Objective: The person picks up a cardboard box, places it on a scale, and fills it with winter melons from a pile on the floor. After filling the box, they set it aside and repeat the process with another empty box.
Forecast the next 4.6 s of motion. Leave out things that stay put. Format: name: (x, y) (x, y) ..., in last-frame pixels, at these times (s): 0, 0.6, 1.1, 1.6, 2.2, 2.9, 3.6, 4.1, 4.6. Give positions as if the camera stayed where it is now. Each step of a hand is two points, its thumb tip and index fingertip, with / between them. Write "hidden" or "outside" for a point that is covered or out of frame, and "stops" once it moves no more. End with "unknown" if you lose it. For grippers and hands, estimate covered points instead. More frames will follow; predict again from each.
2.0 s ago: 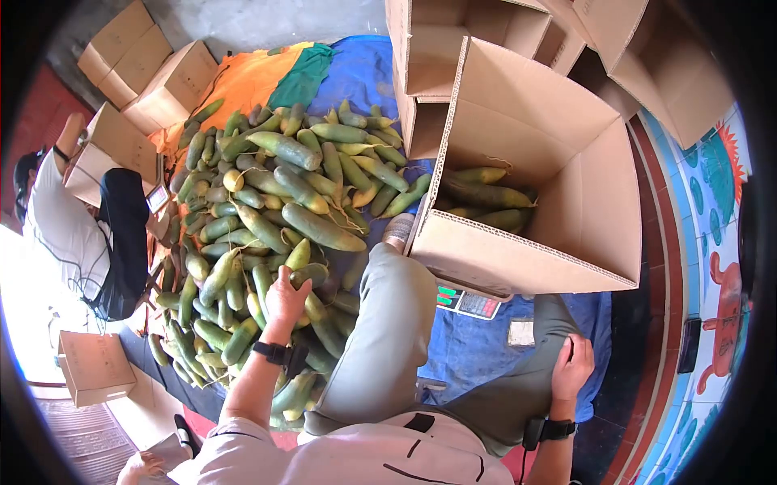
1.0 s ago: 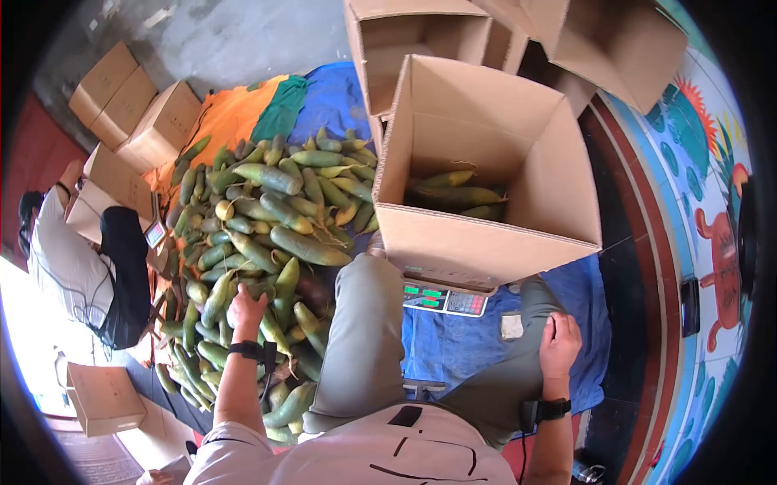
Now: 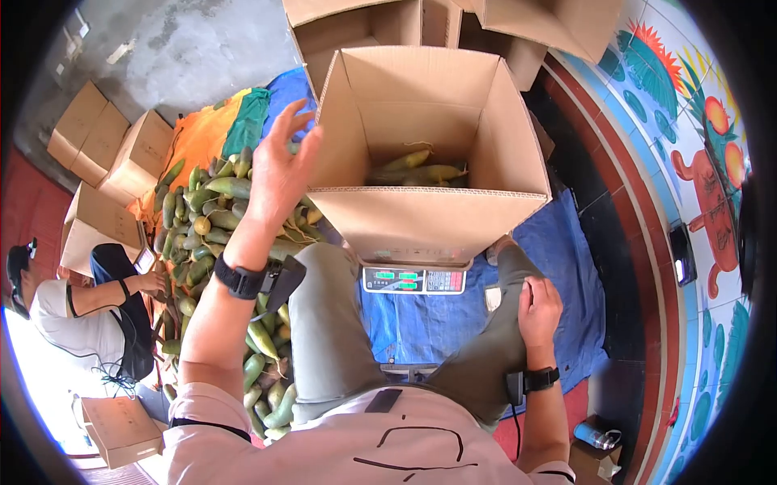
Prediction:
left hand: (319, 131)/(302, 102) (294, 228)/(275, 199) (297, 231)/(280, 203) (298, 235)/(278, 207) (292, 229)/(273, 205) (310, 223)/(298, 197) (285, 205)/(275, 187) (295, 198)/(289, 177) (317, 212)/(308, 190)
right hand: (527, 286)/(529, 281) (525, 285)/(527, 280) (522, 284)/(524, 279) (521, 285)/(523, 282) (549, 303)/(550, 298) (581, 339)/(585, 336) (495, 413)/(498, 408) (557, 440)/(564, 440) outside

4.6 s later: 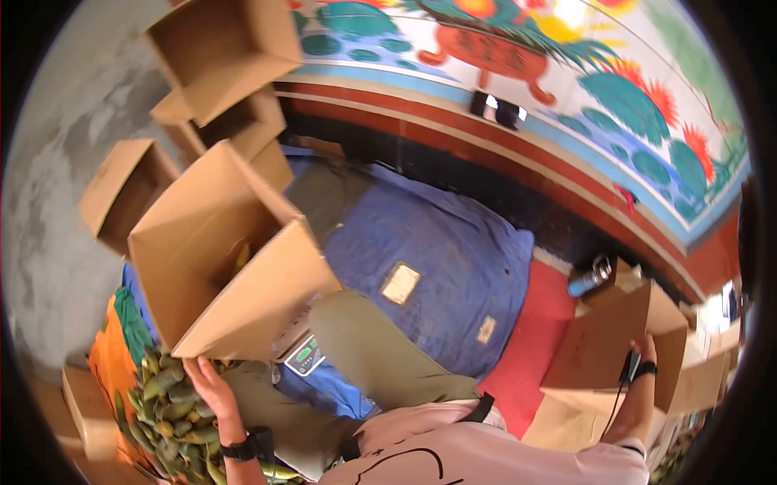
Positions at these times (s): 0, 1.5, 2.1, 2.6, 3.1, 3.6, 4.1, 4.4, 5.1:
empty cardboard box: (613, 349) hidden hidden (64, 155) (89, 155) (84, 142) (86, 158) (94, 155) (94, 155)
left hand: (198, 359)/(184, 349) (217, 374)/(187, 364) (213, 379)/(176, 372) (209, 376)/(177, 369) (213, 377)/(178, 370) (208, 376)/(177, 370) (212, 375)/(179, 366) stops

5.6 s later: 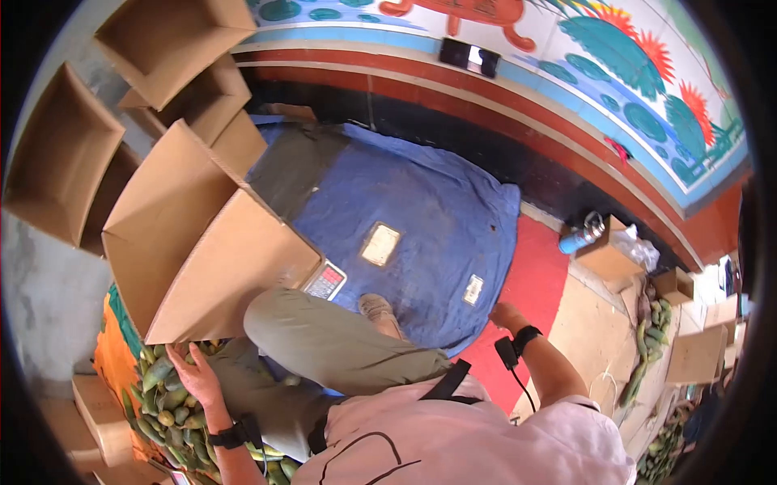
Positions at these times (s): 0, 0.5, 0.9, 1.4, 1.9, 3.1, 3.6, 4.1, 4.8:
cardboard box with winter melons: (206, 242) (206, 242) (206, 242) (206, 242) (206, 242) (194, 234) (199, 227) (298, 158) (546, 264)
left hand: (189, 346)/(166, 341) (189, 347)/(167, 341) (180, 356)/(163, 348) (174, 362)/(162, 354) (173, 361)/(161, 352) (124, 285)/(131, 303) (133, 297)/(135, 301) (158, 190)/(165, 199) (482, 254)/(467, 262)
right hand: (488, 316)/(493, 321) (425, 244)/(426, 248) (279, 151)/(282, 155) (222, 175)/(223, 157) (216, 159)/(229, 140) (204, 170)/(222, 159) (243, 149)/(245, 149) (405, 97)/(411, 103) (604, 274)/(608, 281)

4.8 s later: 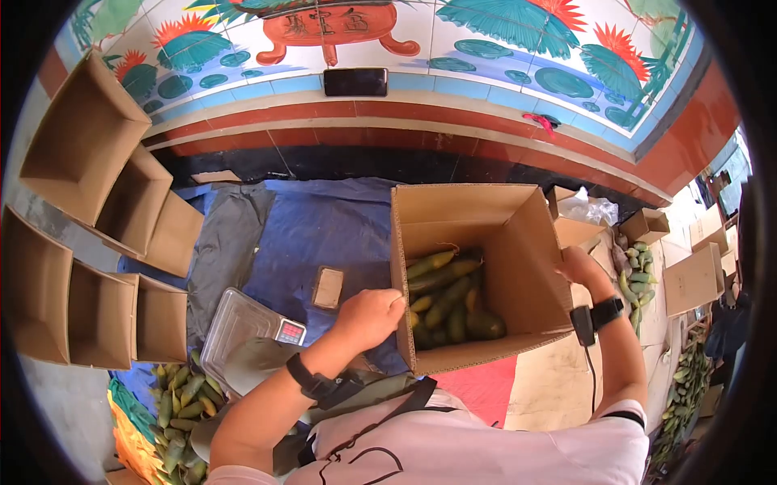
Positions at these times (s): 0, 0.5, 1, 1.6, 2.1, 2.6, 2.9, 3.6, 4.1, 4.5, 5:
cardboard box with winter melons: (480, 276) (459, 265) (459, 265) (446, 264) (474, 266) (538, 299) (581, 317) hidden hidden hidden hidden
left hand: (395, 299)/(387, 307) (207, 361)/(214, 370) (206, 427)/(196, 422) (207, 425)/(197, 423) (206, 421)/(194, 418) (207, 420)/(194, 416) (206, 415)/(194, 411) (216, 422)/(198, 418) (213, 440)/(196, 438) (216, 448)/(196, 446) (211, 466)/(197, 470)
right hand: (552, 262)/(559, 267) (365, 139)/(378, 152) (287, 182)/(289, 182) (376, 253)/(380, 252) (401, 260)/(405, 250) (458, 292)/(463, 285) (525, 312)/(527, 301) (357, 262)/(357, 253) (212, 347)/(206, 340) (213, 351)/(207, 345) (213, 344)/(210, 340)

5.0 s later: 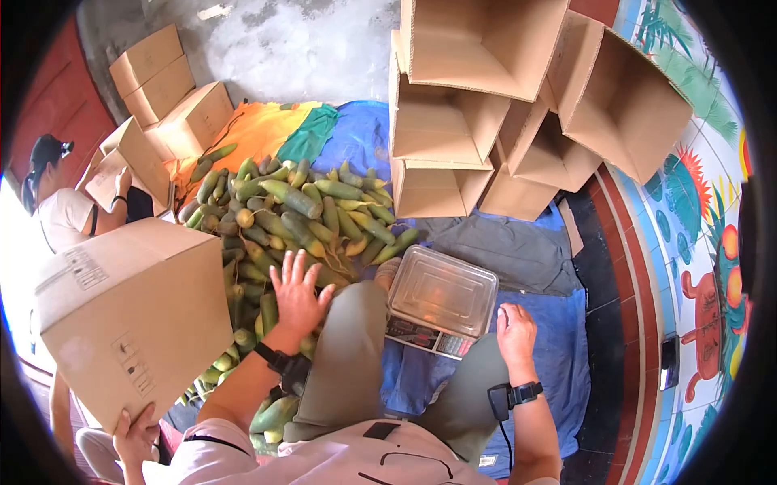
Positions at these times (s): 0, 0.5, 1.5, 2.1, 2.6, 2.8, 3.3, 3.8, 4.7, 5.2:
empty cardboard box: (480, 42) (480, 42) (480, 42) (480, 42) (480, 42) (480, 42) (480, 42) (480, 28) (455, 59) (458, 193)
left hand: (331, 290)/(317, 266) (288, 321)/(274, 301) (334, 273)/(323, 248) (395, 306)/(384, 266) (394, 308)/(387, 268) (394, 307)/(387, 269) (396, 311)/(392, 274) (389, 302)/(381, 263) (345, 273)/(304, 193) (407, 397)/(365, 311)
right hand: (502, 313)/(504, 308) (513, 317)/(514, 314) (515, 322)/(516, 320) (507, 321)/(508, 320) (526, 272)/(527, 271) (543, 215)/(543, 215) (490, 106)/(490, 114) (480, 82)/(480, 89) (566, 180)/(559, 167) (640, 289)/(628, 265)

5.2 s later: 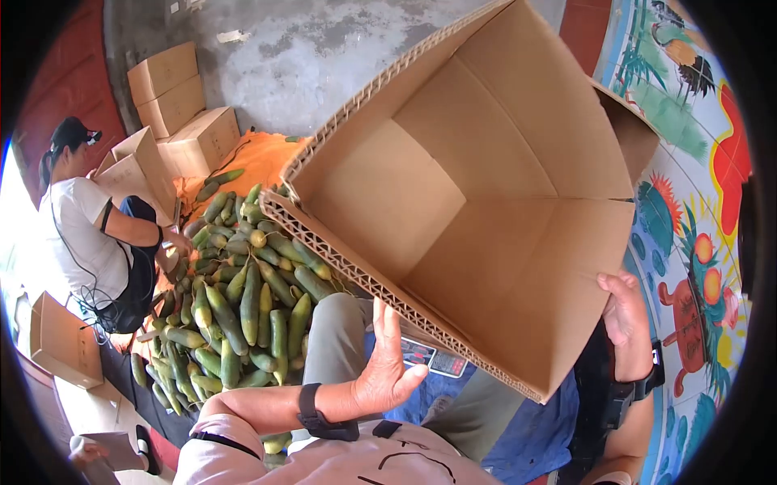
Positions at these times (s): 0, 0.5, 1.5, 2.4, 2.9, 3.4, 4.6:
empty cardboard box: (467, 206) (487, 256) (493, 263) (518, 266) (504, 259) (481, 261) (572, 282)
left hand: (426, 368)/(391, 302) (442, 348)/(420, 306) (451, 301)/(442, 274) (436, 284)/(426, 254) (397, 283)/(388, 257) (393, 293)/(389, 266) (388, 273)/(390, 267)
right hand: (600, 278)/(590, 263) (576, 292)/(569, 293) (555, 280)/(569, 269) (501, 270)/(516, 266) (492, 282)/(504, 275) (487, 292)/(499, 285) (683, 313)/(679, 301)

